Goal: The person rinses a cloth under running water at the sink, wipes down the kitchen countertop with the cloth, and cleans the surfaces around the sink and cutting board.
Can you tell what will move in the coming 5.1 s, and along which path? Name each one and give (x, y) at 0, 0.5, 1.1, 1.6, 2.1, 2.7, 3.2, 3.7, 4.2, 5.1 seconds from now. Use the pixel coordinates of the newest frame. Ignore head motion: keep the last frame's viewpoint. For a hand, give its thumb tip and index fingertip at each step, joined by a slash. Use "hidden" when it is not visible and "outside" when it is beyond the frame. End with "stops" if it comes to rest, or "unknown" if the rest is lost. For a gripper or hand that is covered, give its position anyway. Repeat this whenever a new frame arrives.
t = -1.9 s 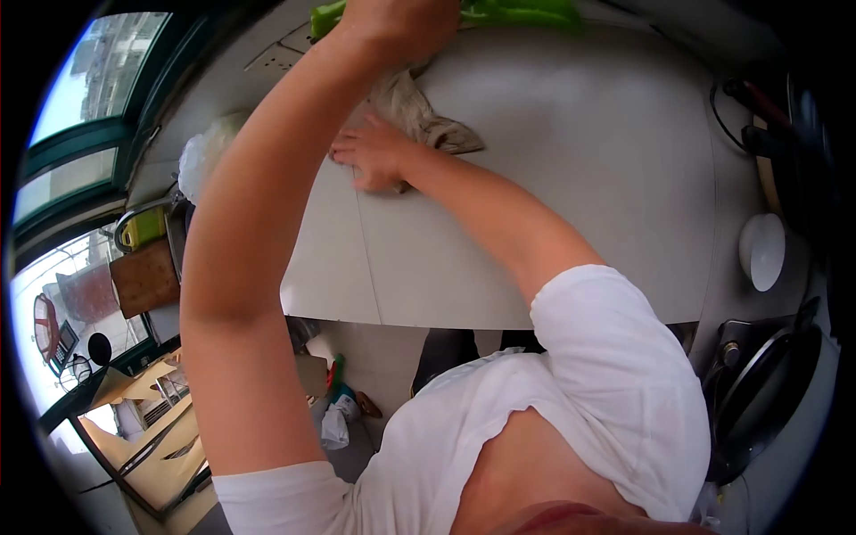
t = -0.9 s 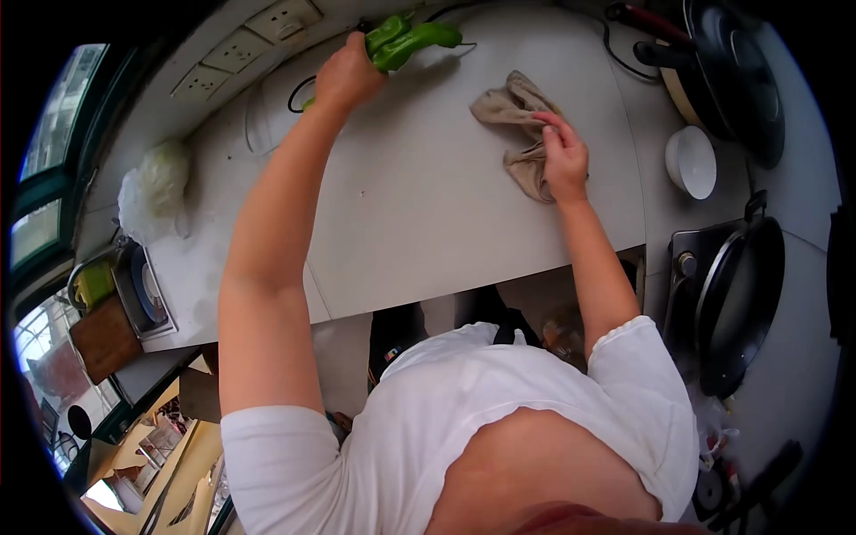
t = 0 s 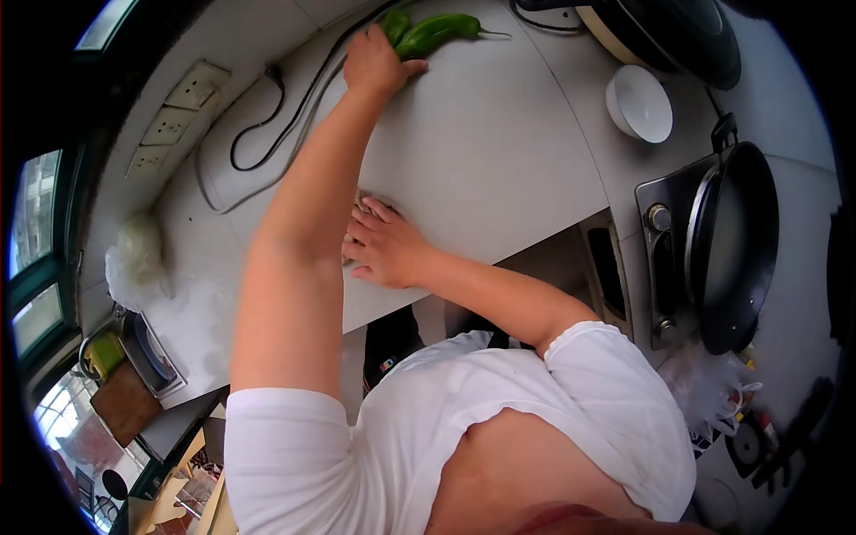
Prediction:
beige cleaning cloth: (361, 214) (544, 157) (232, 231) (485, 192) (244, 301) (270, 246) (230, 244) (199, 195) (157, 224) (197, 261)
bunch of green peppers: (420, 35) (391, 58) stops
light gray power cord: (222, 210) (222, 210) (222, 210) (222, 210) (222, 210) (222, 210) (212, 190) (195, 193) (224, 223) (224, 223)
left hand: (423, 65)/(378, 31) (286, 229)/(259, 208) (246, 361)/(232, 345) (247, 367)/(240, 352) (245, 379)/(238, 365) (225, 374)/(217, 362) (219, 213)/(219, 207) (185, 221)/(181, 222) (183, 322)/(178, 317) (234, 407)/(233, 404)
right hand: (359, 264)/(343, 237) (526, 194)/(537, 170) (239, 269)/(226, 244) (493, 220)/(481, 183) (253, 327)/(237, 315) (263, 268)/(253, 241) (236, 286)/(218, 259) (177, 208)/(177, 182) (173, 236)/(160, 235) (206, 261)/(192, 256)

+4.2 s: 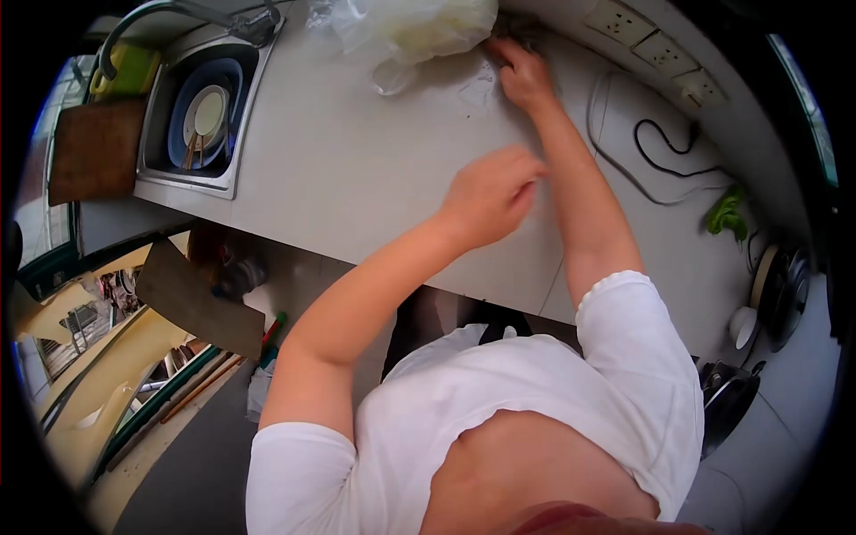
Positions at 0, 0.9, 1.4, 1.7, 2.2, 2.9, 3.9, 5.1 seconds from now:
beige cleaning cloth: (511, 35) (554, 162) (400, 222) (595, 247) (415, 215) (307, 196) (338, 104) outside
white plastic bag with cabbage: (421, 24) (421, 24) (421, 24) (421, 24) (421, 24) (421, 24) (421, 24) (226, 95)
left hand: (530, 185)/(541, 177) (391, 319)/(396, 315) (361, 342)/(368, 341) (371, 343)/(377, 342) (415, 304)/(431, 307) (334, 268)/(359, 266) (339, 56)/(316, 9) (169, 74)/(161, 59)
right hand: (509, 66)/(489, 40) (584, 166)/(566, 136) (454, 218)/(438, 189) (606, 242)/(621, 220) (441, 214)/(446, 193) (330, 197)/(323, 172) (356, 134)/(354, 110) (405, 28)/(414, 3)

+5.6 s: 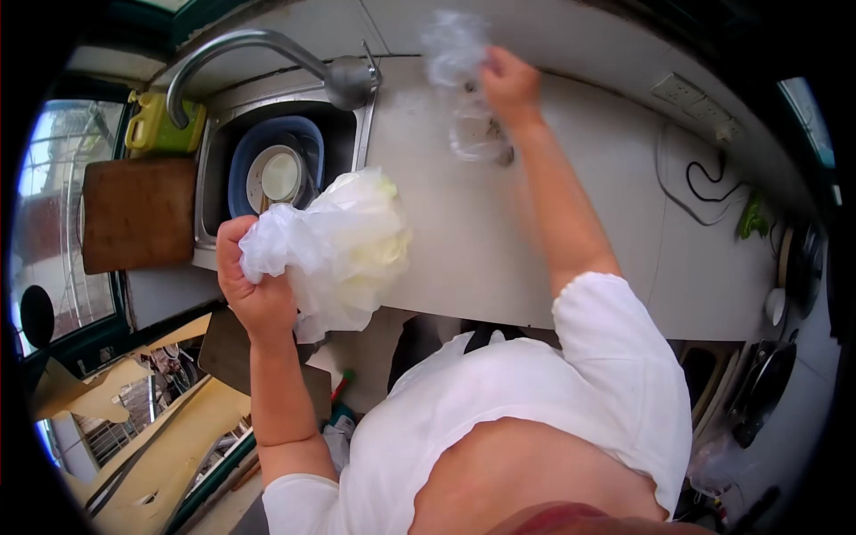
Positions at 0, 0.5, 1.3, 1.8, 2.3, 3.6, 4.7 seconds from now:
beige cleaning cloth: (487, 120) (487, 120) (414, 60) (358, 157) (437, 78) (606, 146) (489, 217)
white plastic bag with cabbage: (337, 249) (338, 248) (302, 251) (275, 274) (289, 215) (482, 95) (484, 70)
clear empty plastic bag: (459, 70) (681, 152) stops
left hand: (282, 238)/(263, 226) (289, 241)/(272, 233) (259, 260)/(244, 254) (231, 280)/(217, 275) (240, 197)/(213, 170) (473, 52)/(408, 18) (336, 321)/(341, 315)
right hand: (488, 67)/(489, 54) (560, 96)/(572, 73) (425, 87)/(420, 69) (403, 156)/(373, 150) (446, 107)/(451, 94) (578, 180)/(589, 158) (510, 247)/(500, 224)

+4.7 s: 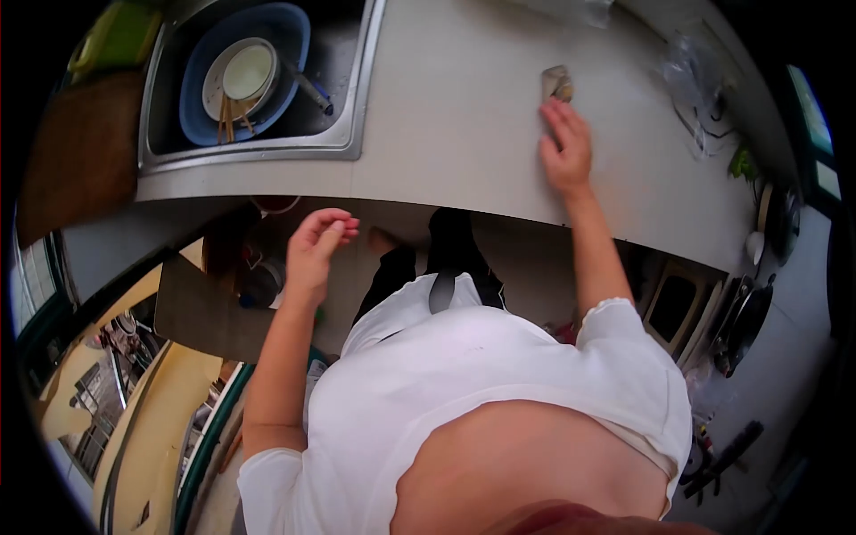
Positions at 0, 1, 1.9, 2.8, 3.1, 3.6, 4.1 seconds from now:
beige cleaning cloth: (556, 88) (331, 182) (145, 233) (213, 60) (192, 50) (196, 59) (176, 75)
left hand: (339, 223)/(345, 215) (375, 191)/(400, 193) (177, 264)/(185, 245) (204, 58)/(207, 52) (181, 45)/(189, 39) (181, 40)/(197, 33) (160, 59)/(177, 47)
right hand: (552, 134)/(544, 108) (365, 196)/(342, 199) (142, 225)/(132, 219) outside unknown

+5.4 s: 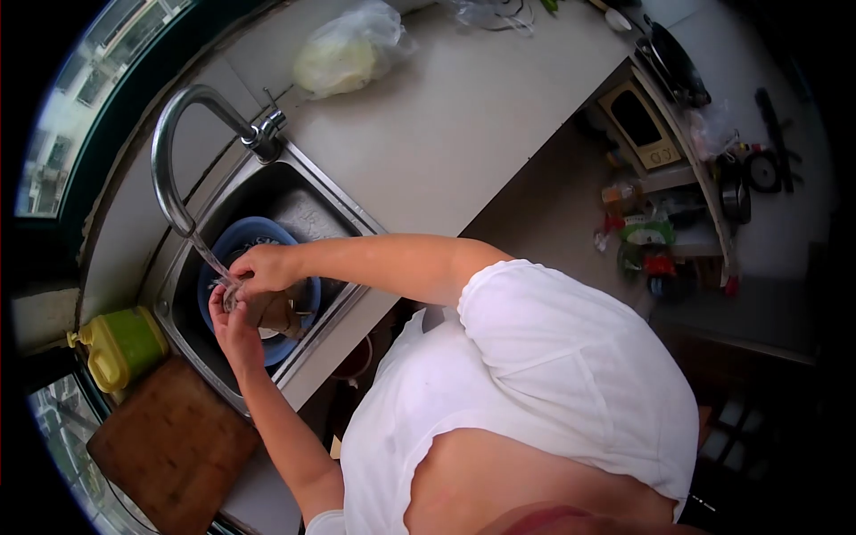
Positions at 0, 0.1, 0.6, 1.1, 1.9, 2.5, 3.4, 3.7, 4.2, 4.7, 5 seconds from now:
beige cleaning cloth: (262, 308) (265, 303) (266, 302) (265, 275) (239, 284) (207, 286) (214, 310) (241, 297) (246, 301) (211, 306) (236, 303)
chrome gooseneck faucet: (198, 94) (198, 94) (198, 94) (198, 94) (198, 94) (221, 157) (173, 217) stops
left hand: (236, 301)/(225, 283) (249, 306)/(235, 286) (245, 298)/(237, 286) (269, 294)/(268, 288) (238, 279)/(220, 277) (175, 279)/(176, 271) (194, 314)/(194, 302) (223, 295)/(224, 282) (225, 306)/(227, 294) (201, 311)/(200, 305) (202, 309)/(204, 303)
right hand: (241, 299)/(239, 290) (232, 291)/(233, 289) (252, 311)/(246, 290) (232, 265)/(234, 270) (237, 270)/(213, 271) (168, 201)/(162, 173) (221, 325)/(221, 313) (211, 284)/(219, 280) (214, 282)/(225, 282) (225, 308)/(214, 291) (221, 304)/(229, 306)

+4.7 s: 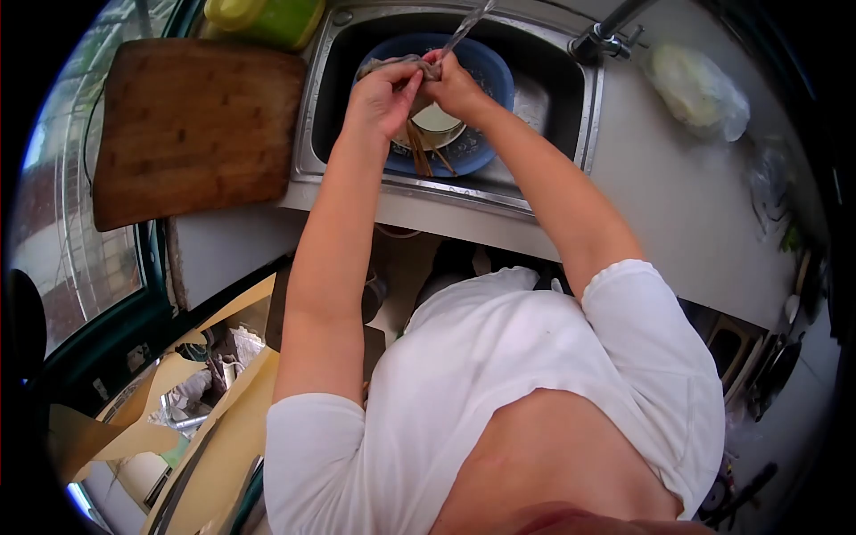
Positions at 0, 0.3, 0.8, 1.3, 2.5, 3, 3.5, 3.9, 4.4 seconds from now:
beige cleaning cloth: (408, 68) (430, 95) (404, 99) (405, 92) (414, 93) (412, 84) (436, 92) (442, 76) (444, 64)
chrome gooseneck faucet: (622, 16) (622, 16) (622, 16) (622, 16) (622, 16) (622, 16) (622, 16) (622, 16) (636, 2)
left hand: (402, 61)/(404, 56) (399, 60)/(403, 58) (387, 74)/(405, 60) (389, 77)/(421, 74) (402, 66)/(423, 67) (384, 82)/(421, 80) (418, 63)/(440, 74) (431, 52)/(453, 60) (434, 43)/(449, 50)
right hand: (412, 84)/(419, 62) (421, 79)/(418, 87) (407, 97)/(399, 100) (401, 74)/(405, 81) (399, 125)/(402, 112) (412, 64)/(418, 47) (443, 91)/(437, 69) (585, 50)/(590, 46) (641, 31)/(631, 26)

